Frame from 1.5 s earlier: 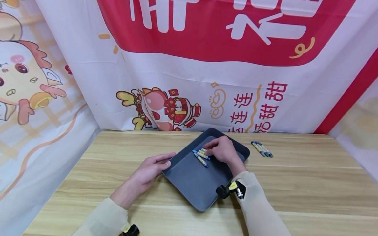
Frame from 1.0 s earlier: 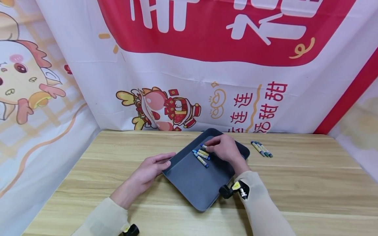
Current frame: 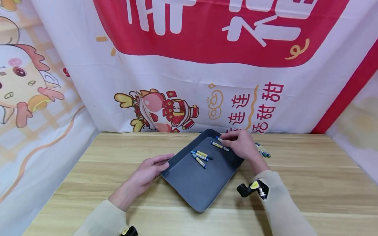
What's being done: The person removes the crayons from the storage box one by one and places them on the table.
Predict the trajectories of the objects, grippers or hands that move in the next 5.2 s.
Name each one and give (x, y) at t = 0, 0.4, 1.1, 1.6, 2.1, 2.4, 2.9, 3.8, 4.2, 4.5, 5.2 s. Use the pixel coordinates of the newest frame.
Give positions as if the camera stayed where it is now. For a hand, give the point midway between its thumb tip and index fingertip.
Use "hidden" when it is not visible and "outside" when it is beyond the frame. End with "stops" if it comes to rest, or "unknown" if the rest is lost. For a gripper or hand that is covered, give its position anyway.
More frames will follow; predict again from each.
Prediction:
blue crayon with yellow wrapper: (221, 140) (234, 139) (258, 141) (263, 146) (264, 147) (264, 147) (264, 147) hidden hidden hidden (266, 150)
right hand: (218, 139) (231, 137) (254, 140) (259, 143) (260, 145) (260, 144) (260, 145) (254, 138) (244, 135) (236, 134) (217, 134)

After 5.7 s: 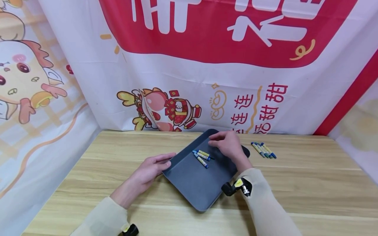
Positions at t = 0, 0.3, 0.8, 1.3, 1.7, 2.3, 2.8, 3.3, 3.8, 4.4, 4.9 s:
dark crayon with yellow wrapper: (206, 154) (206, 154) (205, 154) (203, 154) (204, 154) (207, 148) (218, 141) (232, 138) (250, 138) (271, 142) (276, 143)
right hand: (207, 140) (203, 143) (201, 149) (199, 153) (199, 153) (203, 146) (213, 139) (228, 135) (246, 136) (266, 140) (272, 141)

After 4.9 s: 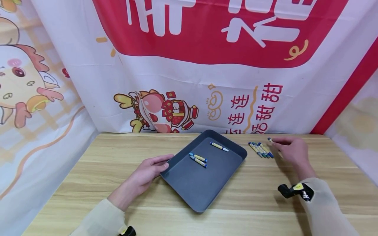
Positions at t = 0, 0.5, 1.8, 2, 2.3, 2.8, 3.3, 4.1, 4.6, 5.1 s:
dark crayon with yellow wrapper: (273, 142) (268, 148) stops
right hand: (268, 141) (264, 145) (264, 145) (264, 144) (261, 139) (248, 135) (229, 135) (207, 138) (200, 143) (195, 150)

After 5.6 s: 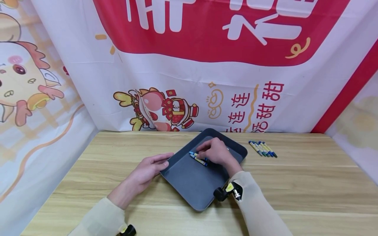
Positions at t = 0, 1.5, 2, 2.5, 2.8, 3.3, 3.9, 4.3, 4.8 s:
light blue crayon with yellow wrapper: (197, 155) (204, 146) (222, 139) (242, 139) (250, 141) (267, 143) (272, 147) stops
right hand: (194, 153) (201, 145) (219, 138) (238, 138) (247, 139) (263, 141) (268, 144) stops

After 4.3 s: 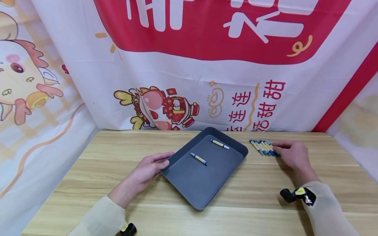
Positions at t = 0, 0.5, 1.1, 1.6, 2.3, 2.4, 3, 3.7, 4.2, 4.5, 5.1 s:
right hand: (270, 145) (270, 144) (270, 142) (260, 136) (238, 132) (234, 132) (219, 135) (202, 141) (194, 151) (193, 155) (193, 156)

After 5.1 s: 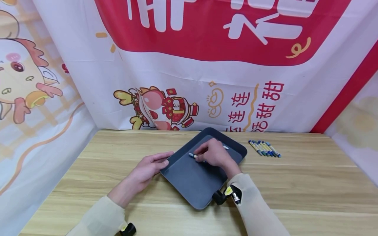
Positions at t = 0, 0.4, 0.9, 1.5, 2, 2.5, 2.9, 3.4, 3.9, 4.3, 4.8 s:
gray-blue crayon with yellow wrapper: (196, 157) (199, 148) (213, 139) (240, 135) (264, 138) (272, 140) (275, 146) (275, 148) (276, 149) (275, 149) hidden
right hand: (192, 156) (196, 148) (210, 138) (237, 134) (259, 135) (269, 139) (271, 143) (272, 145) (272, 145) (270, 139) (257, 132)

